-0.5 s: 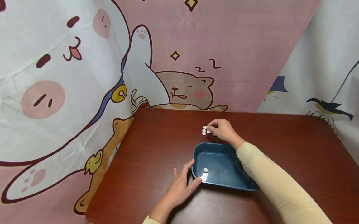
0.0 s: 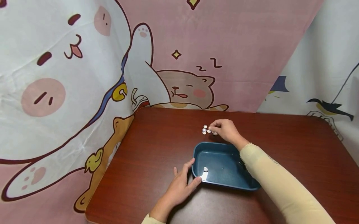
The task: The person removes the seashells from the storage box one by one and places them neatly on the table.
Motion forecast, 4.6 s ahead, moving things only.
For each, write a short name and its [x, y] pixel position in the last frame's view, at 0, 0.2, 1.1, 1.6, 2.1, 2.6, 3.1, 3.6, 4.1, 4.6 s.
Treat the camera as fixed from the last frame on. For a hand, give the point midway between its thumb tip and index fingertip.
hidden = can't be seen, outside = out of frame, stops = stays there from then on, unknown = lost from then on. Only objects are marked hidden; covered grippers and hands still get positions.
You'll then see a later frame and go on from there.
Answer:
small white seashell: [209, 128] [215, 124] [220, 134] stops
small white and purple seashell: [206, 169] [206, 169] [206, 169] [206, 169] [204, 167] [203, 165] [211, 135] [220, 138] [221, 138] hidden
right hand: [214, 128] [219, 125] [224, 136] [217, 129] [206, 166] [207, 164] [214, 137] [225, 137] [226, 137] [222, 144]

